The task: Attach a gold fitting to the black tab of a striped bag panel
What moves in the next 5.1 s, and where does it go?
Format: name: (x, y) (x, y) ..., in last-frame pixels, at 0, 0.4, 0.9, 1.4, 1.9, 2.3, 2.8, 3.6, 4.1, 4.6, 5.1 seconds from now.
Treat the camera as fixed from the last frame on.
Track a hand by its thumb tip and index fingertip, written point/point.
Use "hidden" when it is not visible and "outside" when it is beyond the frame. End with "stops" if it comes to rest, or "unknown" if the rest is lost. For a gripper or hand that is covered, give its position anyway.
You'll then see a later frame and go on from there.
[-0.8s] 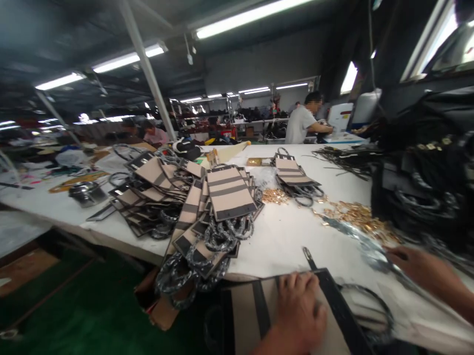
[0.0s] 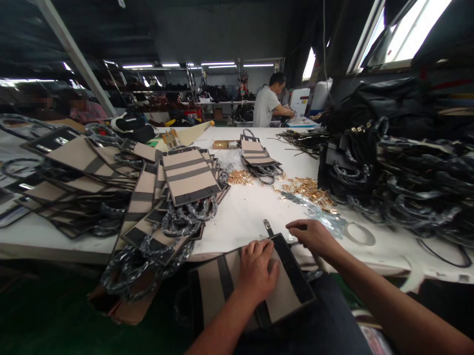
striped bag panel with black tab: (250, 286) (250, 289) (250, 289) (250, 288) (251, 284) (251, 281) (252, 277) (253, 273) (256, 275) (255, 278) (252, 281)
left hand: (275, 264)/(275, 244) (281, 258)/(275, 245) (274, 249)/(275, 244) (275, 249)/(275, 242) (275, 245)/(276, 245) stops
right hand: (293, 230)/(287, 230) (278, 238)/(272, 236) (281, 240)/(276, 240) (282, 240)/(277, 241) (282, 241)/(281, 244) (284, 242)/(279, 243) (284, 239)/(283, 244) (286, 241)/(282, 244) (286, 243)/(281, 243) (286, 241)/(284, 247) (287, 241)/(284, 241)

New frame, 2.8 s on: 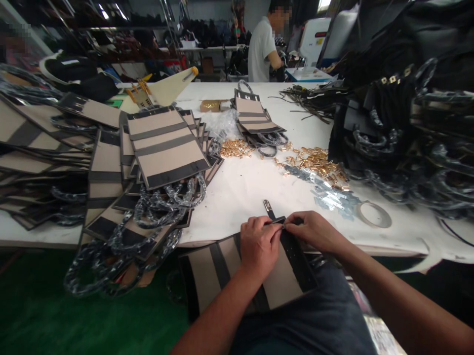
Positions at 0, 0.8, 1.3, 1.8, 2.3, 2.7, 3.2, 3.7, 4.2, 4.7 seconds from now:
square silver backing plate: hidden hidden hidden hidden hidden hidden (303, 175) (294, 231) (291, 250) (291, 248)
right hand: (288, 226)/(285, 231) (291, 229)/(284, 230) (289, 231)/(283, 230) (290, 228)/(287, 234) (290, 227)/(287, 227) (305, 193)/(302, 194) (305, 179)/(304, 174) (298, 227)/(295, 231) (293, 246)/(288, 249) (293, 247)/(286, 243)

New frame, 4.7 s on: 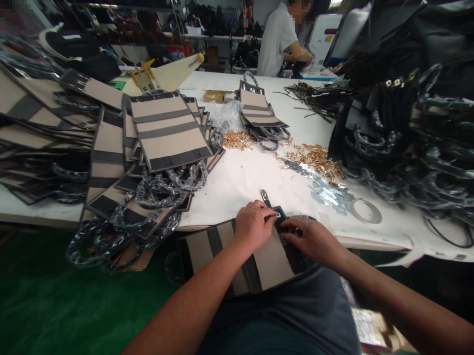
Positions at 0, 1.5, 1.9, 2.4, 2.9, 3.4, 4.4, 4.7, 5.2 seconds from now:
dark-handled metal tool: hidden (287, 194) (288, 197) (303, 192) (289, 201) (278, 208) (280, 206) (283, 205) (289, 203)
left hand: (275, 217)/(277, 216) (272, 215)/(272, 207) (268, 216)/(265, 212) (270, 216)/(263, 219) (270, 215)/(264, 217) (271, 215)/(260, 221) (267, 217)/(266, 218) (267, 217)/(265, 218) (276, 238)/(272, 216)
right hand: (287, 234)/(281, 231) (289, 170)/(291, 183) (280, 182)/(277, 195) (295, 172)/(303, 193) unknown

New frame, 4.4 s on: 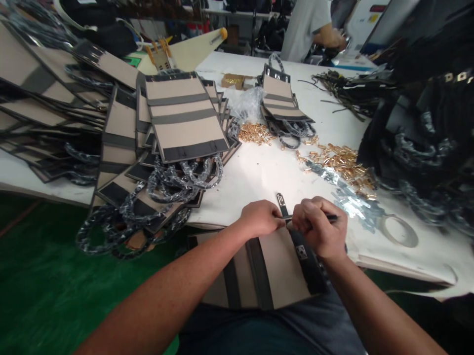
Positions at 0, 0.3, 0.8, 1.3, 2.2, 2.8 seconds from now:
striped bag panel with black tab: (256, 268) (256, 267) (260, 263) (257, 263) (252, 253) (254, 251)
square silver backing plate: (301, 252) (301, 251) (307, 251) (303, 247) (297, 241) (300, 241)
dark-handled metal tool: (311, 218) (314, 217) (321, 215) (323, 208) (330, 290) (326, 292)
left hand: (284, 221)/(281, 222) (283, 221)/(281, 221) (294, 248)/(292, 222) (299, 296)/(308, 257) (289, 289)/(303, 252) (294, 293)/(304, 252)
right hand: (311, 198)/(319, 222) (314, 196)/(321, 219) (310, 196)/(314, 217) (308, 192)/(311, 213) (315, 259)/(310, 267) (314, 256)/(305, 251)

